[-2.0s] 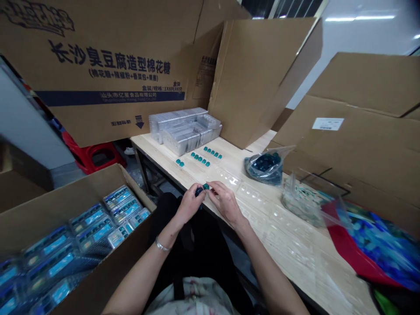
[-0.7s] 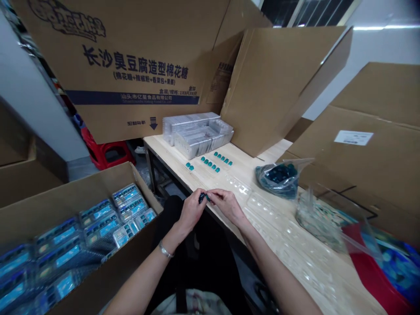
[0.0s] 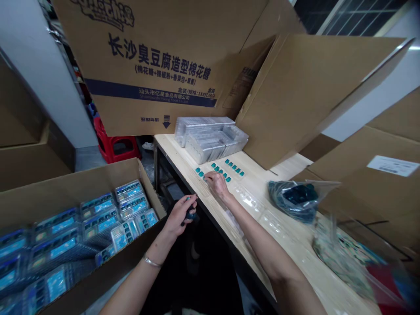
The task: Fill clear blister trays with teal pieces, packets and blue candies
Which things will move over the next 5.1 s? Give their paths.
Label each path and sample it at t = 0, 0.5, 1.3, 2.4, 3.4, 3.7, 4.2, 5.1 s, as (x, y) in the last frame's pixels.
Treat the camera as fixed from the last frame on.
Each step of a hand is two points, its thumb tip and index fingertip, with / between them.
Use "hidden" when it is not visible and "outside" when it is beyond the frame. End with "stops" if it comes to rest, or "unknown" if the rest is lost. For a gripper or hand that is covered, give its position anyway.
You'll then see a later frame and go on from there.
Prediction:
handful of teal pieces: (190, 214) (190, 205) (191, 202) (197, 201) (195, 207) (195, 206) (201, 211) (204, 215)
small teal piece: hidden hidden (206, 200) (206, 201) (207, 181) stops
small teal piece: hidden hidden hidden hidden hidden (199, 196) (208, 194) (212, 195)
left hand: (195, 197)/(197, 199) (191, 189)/(196, 193) (193, 191)/(196, 191) (206, 199)/(205, 199) (200, 192)/(203, 197) (198, 191)/(202, 196) (206, 194)/(210, 195) (213, 198)/(214, 201)
right hand: (206, 178)/(203, 178) (203, 180)/(201, 178) (208, 200)/(206, 194) (209, 200)/(207, 198) (208, 182)/(206, 183) (204, 193)/(203, 192) (211, 194)/(212, 192) (218, 196)/(215, 197)

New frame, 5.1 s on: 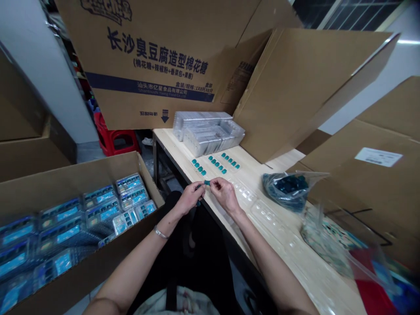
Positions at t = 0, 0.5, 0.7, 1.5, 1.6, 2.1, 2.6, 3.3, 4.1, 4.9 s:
handful of teal pieces: (198, 200) (197, 201) (197, 188) (195, 188) (194, 188) (194, 194) (203, 198) (218, 194) (225, 207) (215, 201)
small teal piece: hidden hidden hidden hidden hidden hidden (207, 194) (232, 191) (235, 206) (237, 181)
left hand: (207, 185)/(208, 188) (206, 187)/(207, 189) (203, 188)/(205, 186) (200, 186)/(202, 186) (200, 186)/(202, 186) (198, 181)/(202, 184) (208, 183)/(210, 187) (228, 194)/(227, 191) (230, 206)/(233, 204) (222, 199)/(222, 200)
right hand: (212, 184)/(209, 185) (208, 187)/(206, 189) (208, 188)/(207, 186) (209, 175)/(206, 177) (209, 177)/(206, 178) (208, 178)/(206, 177) (208, 200)/(207, 196) (232, 194)/(230, 190) (236, 202)/(235, 202) (239, 179)/(236, 179)

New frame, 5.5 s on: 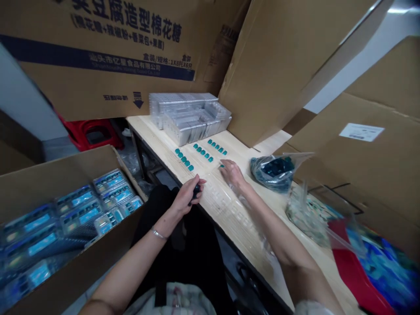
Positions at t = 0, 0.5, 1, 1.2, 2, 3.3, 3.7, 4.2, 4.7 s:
handful of teal pieces: (196, 192) (201, 194) (204, 200) (204, 201) (205, 189) (208, 193) (201, 194) (198, 193) (201, 190)
small teal piece: hidden (203, 185) (216, 180) (217, 181) (213, 187) (219, 191) (227, 171) stops
left hand: (199, 177)/(205, 183) (203, 177)/(208, 186) (215, 184)/(213, 180) (216, 185)/(215, 181) (212, 188)/(218, 185) (217, 192)/(219, 189) (212, 192)/(211, 193) (203, 180)/(209, 184) (204, 179)/(207, 180)
right hand: (220, 167)/(218, 165) (204, 185)/(203, 182) (219, 182)/(217, 176) (221, 185)/(218, 178) (219, 188)/(215, 182) (224, 189)/(220, 184) (229, 170)/(227, 169) (224, 172)/(223, 172) (204, 206)/(196, 200)

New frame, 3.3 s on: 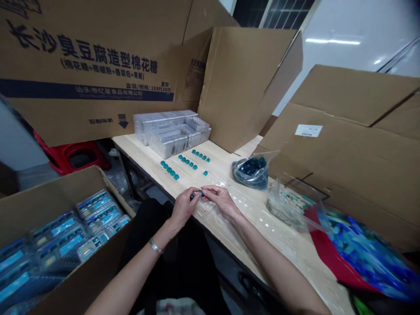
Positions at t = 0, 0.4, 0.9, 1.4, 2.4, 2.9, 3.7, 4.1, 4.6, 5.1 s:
handful of teal pieces: (192, 197) (186, 199) (183, 197) (186, 195) (190, 207) (191, 209) (192, 208) (197, 213) (193, 200) (190, 206)
small teal piece: (201, 192) (210, 175) stops
small teal piece: hidden hidden hidden hidden (203, 192) (203, 195) (204, 195) (207, 197) (218, 182) (213, 179)
left hand: (200, 194)/(202, 191) (196, 195)/(196, 196) (186, 185)/(192, 188) (188, 184)/(190, 185) (200, 194)/(200, 195) (201, 195)/(201, 198) (201, 194)/(199, 200) (207, 199)/(207, 200) (206, 196)/(207, 195) (196, 191)/(201, 193)
right hand: (205, 190)/(203, 187) (211, 174)/(210, 174) (208, 176)/(208, 177) (187, 207)/(180, 202) (205, 195)/(205, 187) (207, 199)/(206, 191) (210, 197)/(211, 190) (211, 198)/(210, 192) (219, 183)/(217, 181) (215, 178)/(212, 179)

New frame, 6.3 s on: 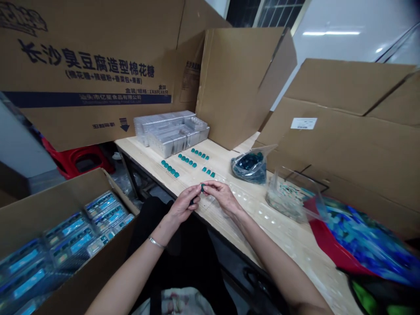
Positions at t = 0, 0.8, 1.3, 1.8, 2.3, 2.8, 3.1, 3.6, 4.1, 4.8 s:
handful of teal pieces: (193, 201) (195, 203) (193, 197) (196, 198) (198, 191) (198, 202) (195, 199) (190, 193) stops
small teal piece: (202, 187) (219, 176) stops
small teal piece: hidden hidden hidden (199, 194) (209, 186) (224, 178) (222, 179) stops
small teal piece: hidden hidden hidden hidden hidden hidden hidden (195, 195) (197, 187) (195, 190)
left hand: (201, 189)/(202, 189) (203, 192)/(205, 191) (192, 184)/(200, 185) (194, 186)/(200, 188) (210, 190)/(209, 186) (202, 192)/(203, 190) (196, 189)/(199, 187) (187, 184)/(192, 184) (195, 190)/(196, 188) (195, 193)/(196, 190)
right hand: (205, 187)/(202, 184) (221, 176)/(219, 174) (216, 178)/(214, 175) (199, 196)/(196, 192) (214, 188)/(213, 186) (226, 177)/(224, 178) (223, 180)/(221, 182) (195, 200)/(191, 195) (201, 187)/(198, 184) (198, 193)/(194, 186)

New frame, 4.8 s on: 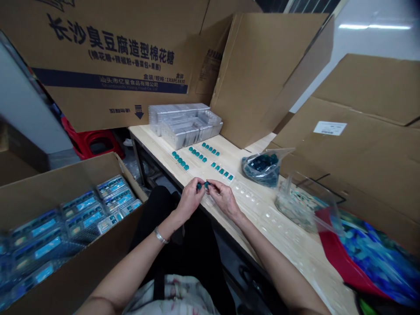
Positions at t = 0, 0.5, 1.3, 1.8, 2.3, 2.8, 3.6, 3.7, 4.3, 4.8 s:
handful of teal pieces: (199, 186) (193, 193) (185, 188) (190, 189) stops
small teal piece: (206, 185) (202, 191) (199, 176) stops
left hand: (206, 187)/(207, 184) (200, 194)/(203, 191) (192, 185)/(195, 185) (190, 178)/(197, 178) (199, 184)/(200, 179) stops
right hand: (209, 188)/(205, 181) (206, 190)/(204, 188) (200, 177)/(199, 178) (197, 183)/(195, 180) (202, 184)/(198, 179) (204, 185)/(201, 183) (203, 186)/(198, 183) (203, 186)/(198, 183) (204, 183)/(202, 183) (203, 185)/(198, 182)

